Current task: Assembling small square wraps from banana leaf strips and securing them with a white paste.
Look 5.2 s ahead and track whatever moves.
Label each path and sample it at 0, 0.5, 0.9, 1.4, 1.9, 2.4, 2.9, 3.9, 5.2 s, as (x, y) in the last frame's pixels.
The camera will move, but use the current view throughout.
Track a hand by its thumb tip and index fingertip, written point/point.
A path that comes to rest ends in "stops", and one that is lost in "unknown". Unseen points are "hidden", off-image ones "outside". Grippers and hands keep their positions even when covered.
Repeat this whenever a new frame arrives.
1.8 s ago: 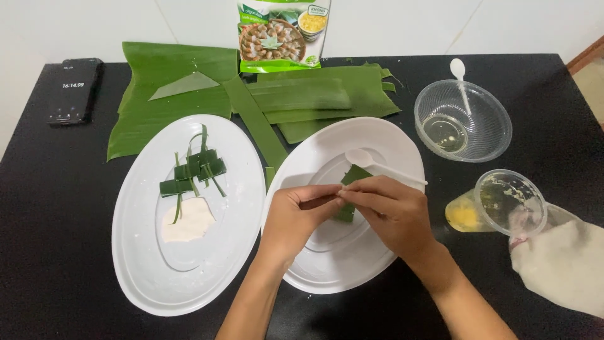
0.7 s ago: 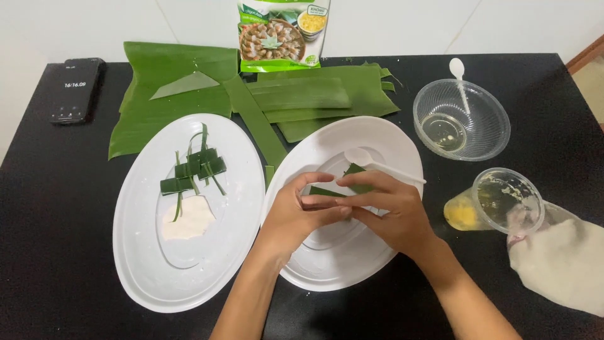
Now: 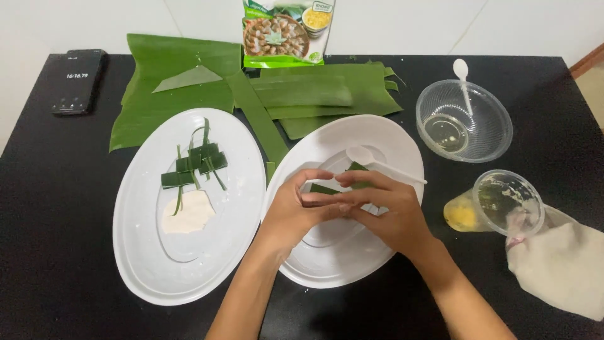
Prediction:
left hand: (350, 209)/(333, 176) (351, 209)/(335, 175) (356, 214)/(337, 176) (352, 203)/(341, 181) (347, 194)/(344, 188) (350, 192)/(343, 182) (355, 205)/(334, 179) (354, 210)/(335, 175) (346, 190)/(344, 186)
right hand: (342, 206)/(337, 198) (341, 207)/(337, 199) (344, 205)/(339, 199) (350, 199)/(346, 192) (350, 194)/(343, 191) (347, 195)/(339, 187) (346, 204)/(343, 196) (343, 207)/(339, 196) (351, 192)/(342, 190)

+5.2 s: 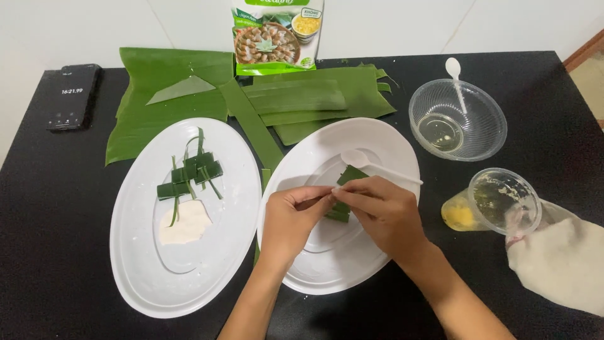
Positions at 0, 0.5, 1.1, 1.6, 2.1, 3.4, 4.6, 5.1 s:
small white dough piece: (335, 190) (340, 191) hidden hidden hidden (339, 197) (336, 205) (330, 212)
left hand: (341, 195)/(338, 190) (346, 197)/(338, 185) (348, 213)/(331, 183) (350, 212)/(331, 180) (345, 210)/(326, 179) (345, 204)/(337, 188) (323, 226)/(331, 195) (332, 231)/(321, 191)
right hand: (346, 196)/(336, 194) (342, 198)/(337, 185) (338, 210)/(334, 200) (338, 210)/(333, 203) (339, 209)/(335, 199) (348, 201)/(344, 189) (344, 205)/(337, 198) (337, 211)/(331, 208)

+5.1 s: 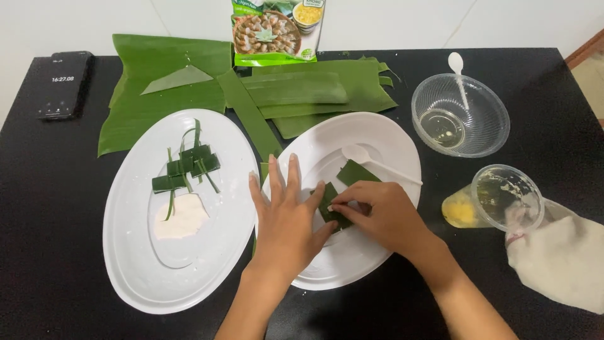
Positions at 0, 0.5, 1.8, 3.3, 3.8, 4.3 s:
right hand: (338, 206)/(332, 204) (353, 218)/(339, 208) (350, 216)/(334, 205) (358, 211)/(332, 208) (354, 212)/(329, 214) (352, 216)/(326, 211)

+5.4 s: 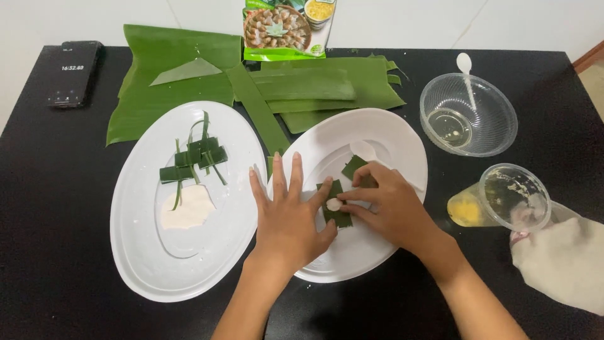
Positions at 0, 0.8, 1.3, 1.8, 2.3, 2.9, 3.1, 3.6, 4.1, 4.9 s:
white plastic spoon: (377, 161) (377, 161) (377, 161) (377, 161) (380, 164) (570, 189) (562, 213) (533, 226) (512, 231) (514, 233)
clear plastic cup with yellow filling: (499, 199) (499, 199) (499, 199) (499, 199) (499, 199) (499, 199) (499, 199) (504, 210) (498, 219) (502, 218)
left hand: (338, 222)/(331, 179) (335, 222)/(330, 179) (337, 221)/(332, 179) (336, 221)/(331, 179) (335, 222)/(329, 180) (357, 214)/(355, 160) (450, 188)/(443, 173) (472, 197)/(471, 195) (462, 212)/(459, 210) (466, 211)/(459, 211)
right hand: (343, 207)/(340, 198) (331, 208)/(328, 202) (338, 207)/(336, 199) (356, 210)/(334, 206) (386, 173)/(383, 154) (597, 218)/(597, 202) (564, 211)/(589, 206) (546, 229)/(538, 232) (524, 241)/(512, 239) (519, 245)/(512, 240)

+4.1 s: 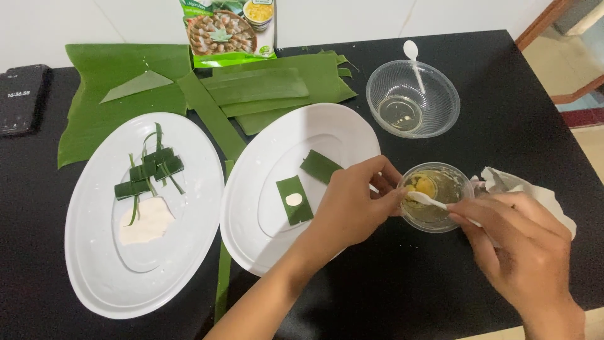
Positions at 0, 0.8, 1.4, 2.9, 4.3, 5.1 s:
white plastic spoon: (441, 205) (440, 206) (434, 208) (456, 200) (289, 180) (289, 179)
clear plastic cup with yellow filling: (435, 195) (437, 194) (439, 196) (445, 190) (437, 173) (437, 173)
left hand: (404, 193)/(401, 192) (407, 191)/(401, 192) (408, 190)/(403, 195) (413, 188)/(408, 189) (276, 215)/(289, 205) (278, 215)/(291, 204)
right hand: (463, 214)/(452, 213) (458, 218)/(450, 214) (448, 221)/(443, 215) (477, 203)/(469, 197) (301, 164)/(294, 175) (302, 166)/(292, 173)

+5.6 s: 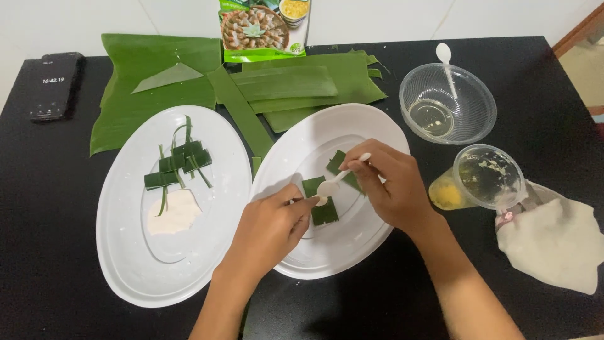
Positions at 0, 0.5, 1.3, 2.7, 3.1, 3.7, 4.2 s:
small white dough piece: (321, 200) (321, 200) (321, 200) (323, 190) (327, 175) (325, 179) hidden
small banana leaf rectangle: (321, 202) (321, 202) (321, 202) (324, 190) (328, 174) (324, 187) (319, 189)
white plastic spoon: (342, 175) (341, 175) (363, 149) (323, 151) stops
left hand: (305, 213)/(314, 206) (303, 213)/(312, 205) (301, 191)/(301, 174) (301, 184)/(314, 186) (314, 184)/(321, 174) (313, 180)/(330, 174) (318, 172)/(328, 172)
right hand: (353, 160)/(341, 169) (353, 160)/(343, 168) (366, 152)/(370, 148) (337, 175)/(338, 158) (341, 172)/(341, 158) (338, 174)/(328, 165) (342, 180)/(318, 176)

